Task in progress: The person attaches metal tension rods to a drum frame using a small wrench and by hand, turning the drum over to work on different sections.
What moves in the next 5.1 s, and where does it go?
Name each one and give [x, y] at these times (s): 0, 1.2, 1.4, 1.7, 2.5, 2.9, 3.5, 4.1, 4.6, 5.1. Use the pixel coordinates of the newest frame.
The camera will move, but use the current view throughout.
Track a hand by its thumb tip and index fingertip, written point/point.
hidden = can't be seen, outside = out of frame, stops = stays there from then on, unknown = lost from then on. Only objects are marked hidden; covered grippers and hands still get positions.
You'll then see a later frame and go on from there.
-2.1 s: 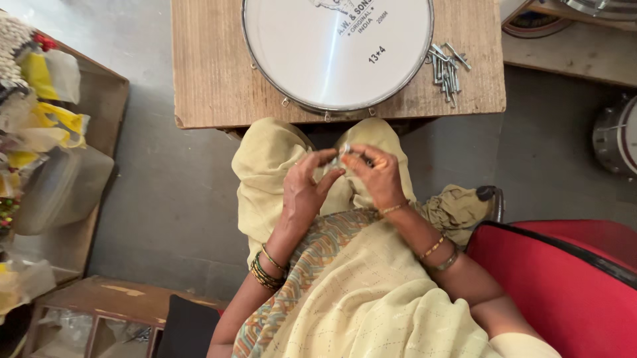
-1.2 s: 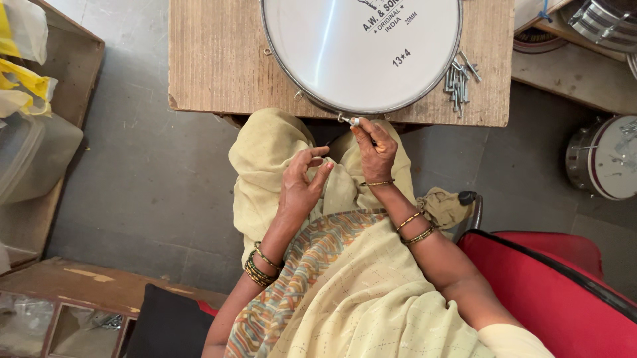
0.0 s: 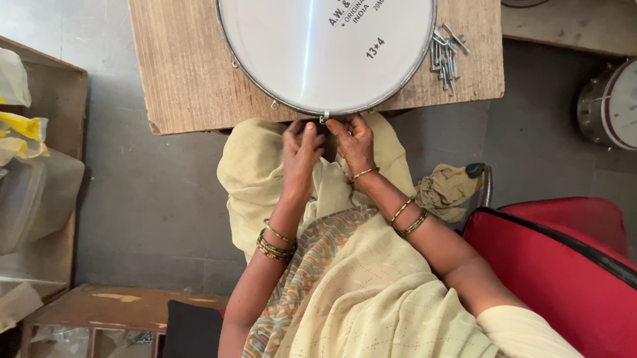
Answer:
white drum with metal rim: [326, 32] [340, 17] [344, 14] [347, 18] [343, 14] [343, 15] [344, 17] [344, 19] [345, 7] [343, 8]
left hand: [308, 129]/[302, 122] [333, 111]/[327, 102] stops
right hand: [330, 122]/[336, 123] [323, 127]/[320, 126] [320, 128]/[315, 128] [317, 126]/[313, 126] [317, 124]/[312, 130] [320, 124]/[315, 131] [320, 124]/[315, 130] [318, 125]/[311, 131] stops

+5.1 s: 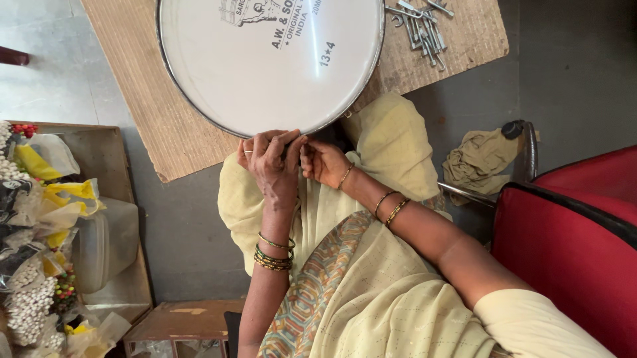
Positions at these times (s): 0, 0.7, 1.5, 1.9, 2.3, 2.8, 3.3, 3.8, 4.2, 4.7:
white drum with metal rim: [271, 44] [269, 45] [270, 44] [267, 45] [267, 47] [266, 47] [267, 47] [271, 43] [273, 33] [271, 31]

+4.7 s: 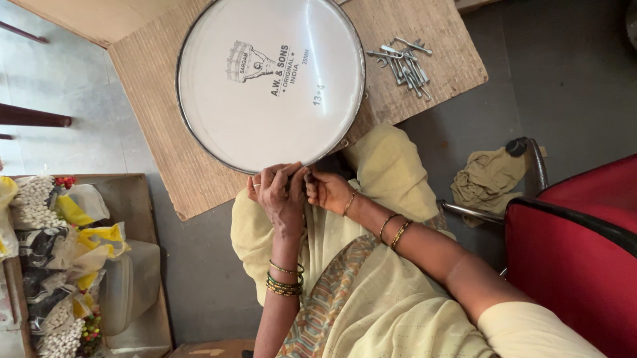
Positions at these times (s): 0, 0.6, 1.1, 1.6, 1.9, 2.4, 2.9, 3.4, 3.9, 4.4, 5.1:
white drum with metal rim: [271, 83] [272, 83] [269, 85] [269, 84] [272, 84] [270, 89] [271, 92] [271, 88] [255, 88] [264, 88] [277, 89]
metal tension rod with nut: [306, 169] [306, 168] [306, 170] [305, 170] [308, 169] [307, 165] [306, 165] [307, 163] [280, 172] [184, 24] [184, 24]
left hand: [305, 170]/[300, 165] [306, 169]/[300, 164] [305, 169]/[299, 164] [303, 171]/[299, 167] [303, 173]/[299, 167] [304, 172]/[299, 167] [304, 174]/[300, 168] [303, 173]/[300, 168] [273, 177]/[269, 175] [242, 144]/[226, 135] [330, 155]/[322, 118]
right hand: [312, 166]/[307, 176] [312, 166]/[308, 176] [318, 171]/[312, 175] [314, 169]/[309, 177] [315, 168]/[311, 177] [314, 167]/[311, 173] [313, 165]/[310, 172] [314, 166]/[310, 171] [326, 159]/[321, 161] [356, 146]/[351, 144] [371, 130]/[354, 137]

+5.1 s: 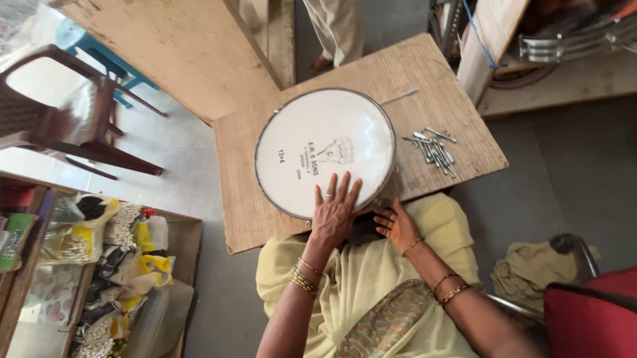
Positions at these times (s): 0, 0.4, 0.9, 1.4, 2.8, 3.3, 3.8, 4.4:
white drum with metal rim: [325, 154] [315, 156] [311, 152] stops
metal tension rod with nut: hidden hidden hidden hidden [341, 218] [326, 232] [322, 234] [355, 232]
left hand: [359, 209]/[356, 178] [360, 207]/[353, 174] [353, 205]/[348, 173] [354, 207]/[351, 174] [343, 219]/[342, 207] [318, 223]/[319, 219] [313, 227]/[316, 222] [349, 237]/[356, 241]
right hand: [398, 200]/[383, 205] [373, 199]/[367, 198] [397, 201]/[394, 191] [456, 154]/[454, 151] [354, 230]/[345, 225] [341, 240]/[332, 240] [334, 239]/[328, 247] [359, 232]/[358, 228]

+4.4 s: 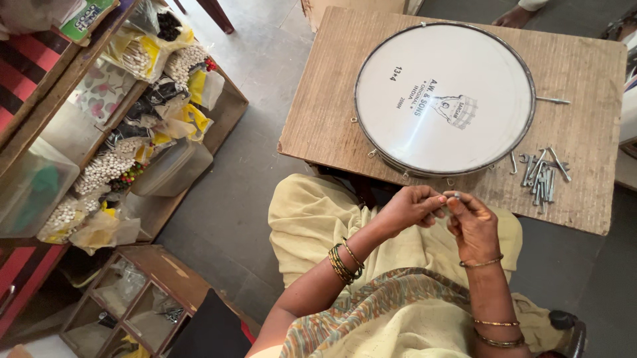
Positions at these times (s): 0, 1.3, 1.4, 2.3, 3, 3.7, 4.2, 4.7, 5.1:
white drum with metal rim: [445, 98] [445, 98] [445, 98] [466, 90] [470, 89] [482, 94] stops
metal tension rod with nut: [448, 198] [460, 203] [460, 201] [475, 173] [488, 170] [471, 178] [462, 172] [459, 181] [460, 183]
left hand: [443, 199]/[443, 207] [447, 209]/[450, 209] [445, 207]/[448, 203] [467, 172]/[471, 163] [491, 171]/[487, 164] [492, 169]/[486, 161] [484, 167]/[477, 162] [486, 172]/[478, 166] [484, 174]/[477, 169]
right hand: [453, 200]/[450, 195] [461, 208]/[462, 203] [467, 203]/[469, 198] [477, 182]/[482, 178] [477, 193]/[479, 186] [463, 187]/[460, 185] [455, 179]/[451, 179] [453, 183]/[446, 189] [451, 184]/[446, 185]

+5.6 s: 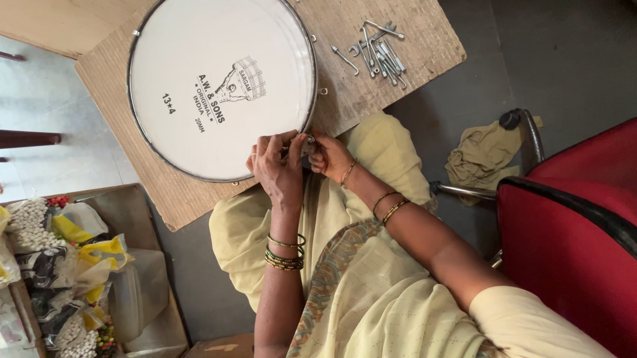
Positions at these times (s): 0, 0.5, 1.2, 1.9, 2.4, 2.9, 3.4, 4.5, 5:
right hand: [317, 130]/[316, 145] [321, 133]/[316, 144] [317, 135]/[313, 146] [316, 136]/[314, 149] [316, 130]/[315, 149] [318, 136]/[314, 149] [305, 150]/[317, 137] [309, 147]/[313, 138] [315, 143]/[312, 142]

